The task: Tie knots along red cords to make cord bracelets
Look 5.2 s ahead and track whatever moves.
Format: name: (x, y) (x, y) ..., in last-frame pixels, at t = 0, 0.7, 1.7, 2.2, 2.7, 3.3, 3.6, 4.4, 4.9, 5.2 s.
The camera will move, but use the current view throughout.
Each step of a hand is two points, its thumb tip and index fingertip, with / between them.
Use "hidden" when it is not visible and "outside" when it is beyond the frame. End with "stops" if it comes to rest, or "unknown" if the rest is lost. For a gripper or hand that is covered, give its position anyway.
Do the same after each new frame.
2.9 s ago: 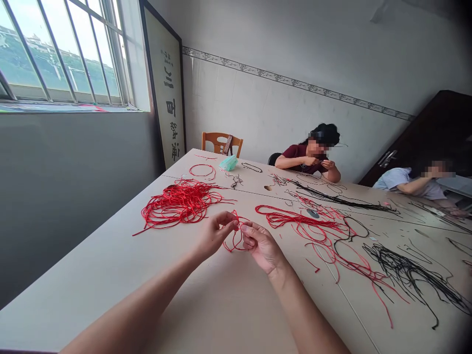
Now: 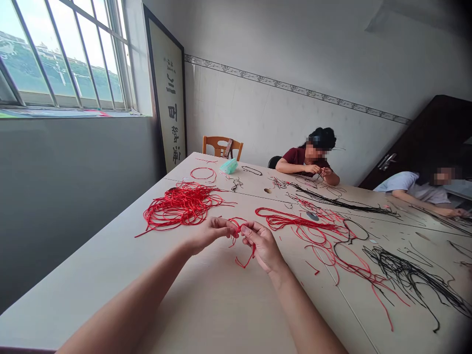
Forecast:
left hand: (235, 230)/(239, 233) (238, 232)/(235, 234) (236, 230)/(234, 233) (235, 233)/(234, 236) (236, 238)/(234, 241) (241, 244)/(242, 245) (241, 243)/(245, 242) (247, 235)/(248, 241) (240, 225)/(231, 230) (241, 229)/(237, 233)
right hand: (244, 228)/(242, 227) (241, 228)/(239, 229) (242, 229)/(240, 228) (241, 230)/(236, 228) (239, 231)/(237, 233) (250, 222)/(247, 224) (258, 219)/(255, 221) (254, 218)/(251, 221) (248, 221)/(249, 226) (258, 219)/(258, 221)

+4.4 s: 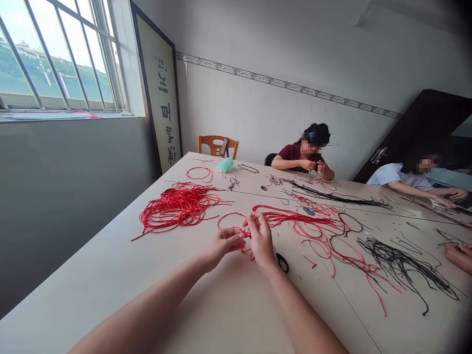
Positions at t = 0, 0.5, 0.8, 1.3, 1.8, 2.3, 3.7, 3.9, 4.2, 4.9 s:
red knotted cord bracelet: (243, 233) (239, 230) (245, 230) (243, 233) (241, 231) (233, 223) (233, 225) (235, 227) (235, 227) (238, 230)
left hand: (244, 235)/(246, 240) (238, 225)/(228, 230) (238, 229)/(235, 233) (238, 229)/(236, 232) (237, 226)/(234, 232) (228, 219)/(229, 222) (230, 220)/(229, 224) (235, 224)/(234, 229) (235, 223)/(235, 231) (238, 230)/(237, 236)
right hand: (251, 218)/(249, 220) (246, 221)/(246, 225) (255, 218)/(255, 220) (254, 218)/(254, 220) (253, 218)/(253, 220) (226, 232)/(224, 230) (237, 227)/(234, 228) (240, 224)/(237, 226) (238, 225)/(237, 227) (240, 227)/(239, 229)

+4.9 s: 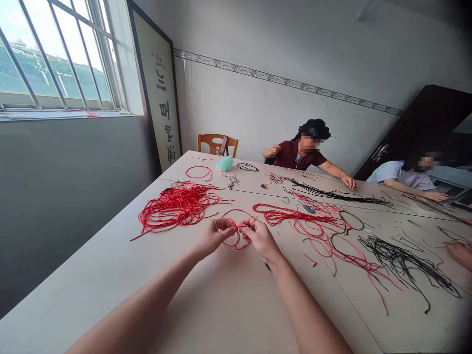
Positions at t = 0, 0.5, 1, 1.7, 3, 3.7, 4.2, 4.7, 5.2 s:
left hand: (238, 228)/(237, 234) (238, 228)/(235, 236) (239, 232)/(236, 239) (238, 235)/(237, 238) (238, 233)/(242, 232) (228, 226)/(245, 226) (235, 227)/(240, 224) (235, 226)/(236, 225) (237, 226)/(237, 221)
right hand: (240, 225)/(239, 227) (241, 225)/(240, 229) (241, 235)/(240, 235) (240, 234)/(240, 235) (251, 221)/(252, 222) (250, 222)/(250, 222) (249, 223)/(249, 223) (242, 224)/(241, 226) (242, 224)/(241, 228)

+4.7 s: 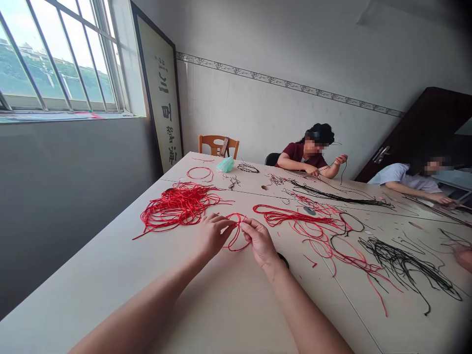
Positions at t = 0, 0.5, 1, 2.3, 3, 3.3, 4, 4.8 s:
red knotted cord bracelet: (238, 228) (238, 229) (236, 230) (236, 229) (237, 229) (240, 232) (239, 232) (248, 234)
left hand: (235, 226)/(236, 225) (237, 226)/(237, 222) (233, 222)/(233, 224) (234, 220)/(231, 225) (231, 218)/(230, 224) (236, 223)/(240, 226) (239, 227)/(236, 234) (245, 237)/(247, 242)
right hand: (242, 224)/(242, 227) (242, 224)/(241, 228) (239, 227)/(239, 231) (242, 225)/(241, 230) (253, 223)/(254, 227) (252, 221)/(252, 225) (243, 225)/(242, 230) (261, 218)/(264, 218)

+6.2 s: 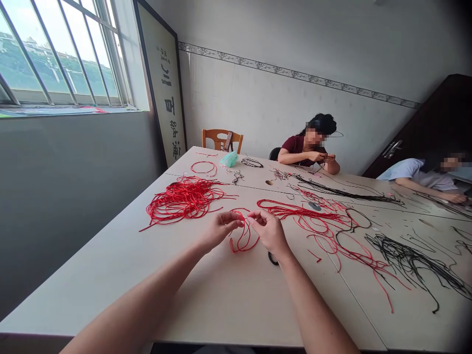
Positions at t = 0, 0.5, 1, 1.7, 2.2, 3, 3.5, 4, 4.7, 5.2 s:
left hand: (243, 223)/(245, 222) (239, 224)/(238, 227) (239, 217)/(238, 221) (238, 222)/(241, 223) (242, 226)/(240, 227) (239, 218)/(237, 222) (241, 220)/(237, 227) (239, 224)/(236, 228) (240, 227)/(243, 231) (241, 232)/(247, 240)
right hand: (250, 219)/(247, 216) (247, 231)/(246, 232) (242, 220)/(241, 220) (246, 220)/(243, 220) (243, 224)/(241, 224) (245, 218)/(239, 222) (245, 219)/(243, 218) (243, 222)/(239, 217) (251, 215)/(249, 217) (256, 212)/(257, 216)

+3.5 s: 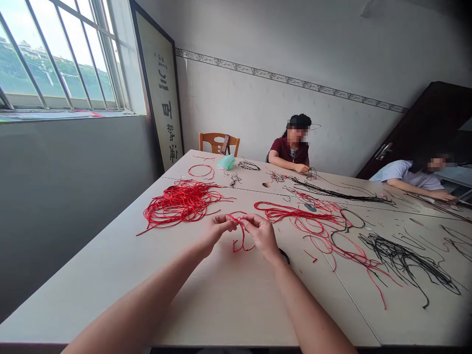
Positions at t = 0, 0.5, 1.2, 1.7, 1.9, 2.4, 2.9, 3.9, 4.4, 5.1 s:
left hand: (238, 222)/(234, 229) (236, 225)/(234, 229) (238, 229)/(240, 233) (239, 234)/(245, 241) (242, 233)/(245, 238) (244, 227)/(243, 232) (233, 216)/(232, 221) (239, 223)/(238, 227) (235, 233)/(237, 234) (238, 230)/(236, 230)
right hand: (243, 221)/(240, 220) (241, 224)/(236, 219) (248, 216)/(246, 219) (253, 213)/(255, 218) (255, 211)/(255, 215) (253, 213)/(251, 215) (232, 226)/(230, 226) (241, 221)/(239, 224) (241, 228)/(238, 231) (243, 224)/(242, 227)

